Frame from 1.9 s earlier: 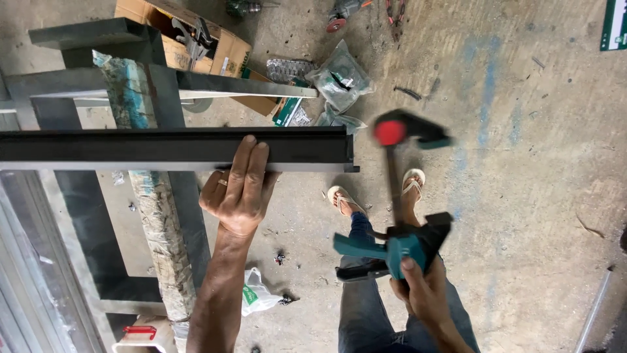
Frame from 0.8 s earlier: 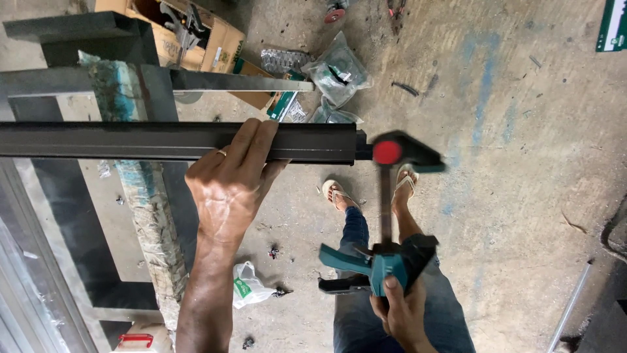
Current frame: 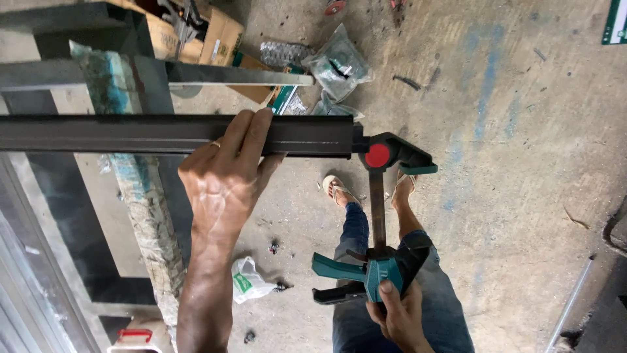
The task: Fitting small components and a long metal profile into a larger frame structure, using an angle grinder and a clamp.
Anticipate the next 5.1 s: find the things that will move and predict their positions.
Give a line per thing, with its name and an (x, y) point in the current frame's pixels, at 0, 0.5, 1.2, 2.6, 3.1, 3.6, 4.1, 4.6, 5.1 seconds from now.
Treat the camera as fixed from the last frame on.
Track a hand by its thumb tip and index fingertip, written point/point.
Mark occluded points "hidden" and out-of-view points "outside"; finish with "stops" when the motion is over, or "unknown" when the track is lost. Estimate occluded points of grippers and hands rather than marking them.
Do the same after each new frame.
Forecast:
long dark metal profile: (176, 134) (180, 135) (144, 134) (48, 135) stops
teal and black bar clamp with red button: (378, 221) (412, 212) (393, 210) outside outside hidden hidden hidden hidden
small black plastic end cap: hidden hidden (336, 166) (493, 181) outside hidden hidden outside outside
left hand: (291, 152)/(267, 107) (362, 149)/(313, 113) (359, 141)/(328, 116) (479, 141)/(496, 143) outside unknown
right hand: (381, 281)/(385, 277) (407, 265)/(401, 278) (399, 267)/(408, 276) outside unknown

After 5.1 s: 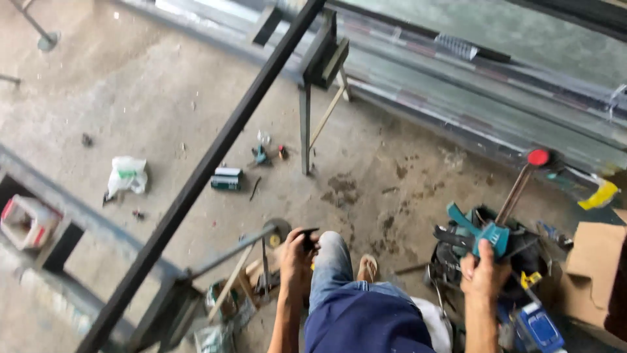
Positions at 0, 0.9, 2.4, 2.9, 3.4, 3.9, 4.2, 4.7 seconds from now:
long dark metal profile: (204, 172) (204, 172) (224, 149) (272, 24) (293, 4) stops
teal and black bar clamp with red button: (502, 218) outside outside outside outside outside outside outside
small black plastic end cap: (308, 241) (271, 116) hidden hidden outside outside outside outside
left hand: (302, 238)/(306, 232) (254, 109)/(262, 113) (191, 169)/(196, 180) (261, 17)/(259, 14) outside outside outside outside
right hand: (484, 241)/(486, 255) (405, 2)/(390, 15) (331, 12)/outside outside outside outside outside outside

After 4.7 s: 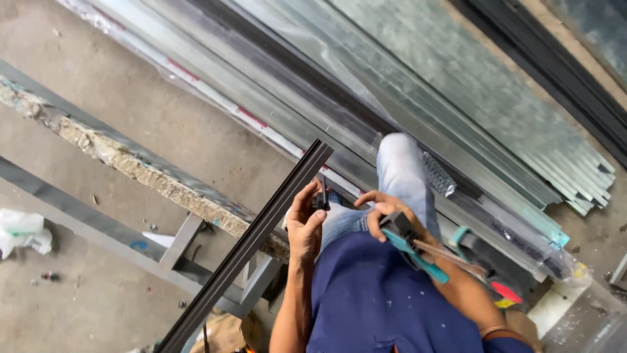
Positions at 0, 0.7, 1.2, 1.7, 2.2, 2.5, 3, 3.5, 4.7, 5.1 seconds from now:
long dark metal profile: (245, 247) (245, 247) (245, 247) (249, 212) (249, 212) (246, 216) (247, 212) (247, 210) (251, 217) (253, 222)
teal and black bar clamp with red button: (437, 255) (452, 173) (405, 119) (381, 138) (390, 164) (390, 162) (416, 134) (412, 135) (386, 133) (397, 110)
small black plastic end cap: (320, 199) (319, 183) (354, 132) (339, 141) (336, 151) (337, 152) (338, 149) (336, 146) (334, 146) (328, 129)
left hand: (324, 210)/(313, 186) (328, 190)/(306, 181) (362, 126)/(353, 115) (346, 132)/(338, 121) (354, 132)/(326, 126) (349, 133)/(332, 128) (347, 130)/(332, 128) (343, 124)/(329, 123) (332, 125)/(309, 134) (327, 135)/(303, 139)
right hand: (379, 205)/(356, 202) (369, 147)/(352, 145) (354, 135)/(347, 140) (336, 146)/(327, 148) (333, 159)/(323, 163) (334, 159)/(324, 161) (349, 156)/(333, 161) (347, 160)/(328, 166) (346, 151)/(329, 172) (357, 127)/(339, 156)

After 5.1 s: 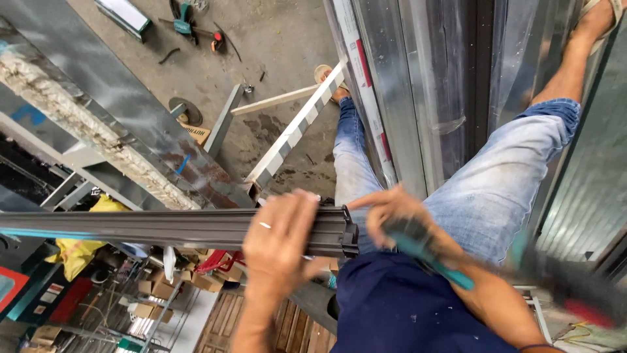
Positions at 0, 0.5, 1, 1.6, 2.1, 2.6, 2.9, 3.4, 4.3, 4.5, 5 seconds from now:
long dark metal profile: (176, 228) (146, 225) (145, 219) (143, 227) (138, 225) (136, 221) (135, 219) (153, 212) (156, 209) (146, 212) (109, 218)
teal and black bar clamp with red button: (480, 267) (435, 237) (381, 240) (395, 237) (384, 238) (387, 238) (387, 241) (439, 246) (403, 244) (390, 242) (369, 234)
small black plastic end cap: (350, 235) (337, 222) (340, 214) (339, 216) (334, 216) (329, 214) (326, 215) (317, 209) (334, 208) (342, 211) (319, 203)
left hand: (334, 265)/(307, 195) (318, 246)/(320, 170) (320, 235)/(322, 170) (326, 235)/(317, 168) (320, 231)/(299, 169) (318, 232)/(297, 172) (321, 232)/(293, 171) (316, 234)/(288, 176) (319, 233)/(295, 173) (316, 228)/(303, 166) (285, 222)/(308, 174)
right hand: (406, 218)/(353, 208) (451, 264)/(447, 232) (403, 276)/(420, 258) (405, 274)/(425, 254) (405, 275)/(425, 255) (408, 278)/(426, 258) (407, 277)/(423, 257) (407, 285)/(421, 264) (411, 282)/(412, 262) (409, 278)/(424, 254) (392, 270)/(407, 244)

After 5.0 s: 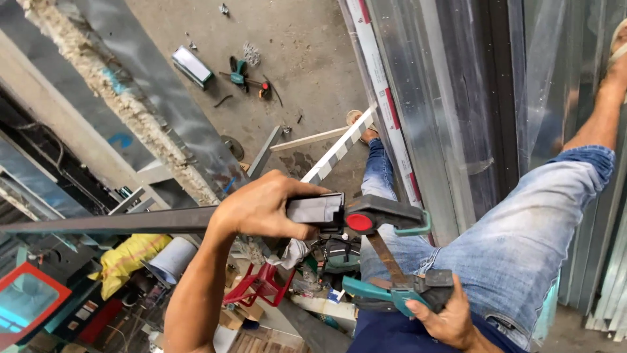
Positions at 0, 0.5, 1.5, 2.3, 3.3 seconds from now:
long dark metal profile: (171, 221) (168, 220) (159, 226) (122, 284) (122, 284)
teal and black bar clamp with red button: (392, 265) (404, 257) (507, 231) (380, 264) (236, 290)
small black plastic end cap: (340, 213) (328, 206) (307, 215) (208, 350) hidden
left hand: (311, 230)/(333, 194) (309, 226)/(299, 217) (286, 174)/(278, 188) outside (269, 329)/(271, 320)
right hand: (415, 304)/(431, 278) (421, 296)/(440, 271) (501, 268)/(542, 246) (422, 298)/(414, 261) (242, 295)/(247, 305)

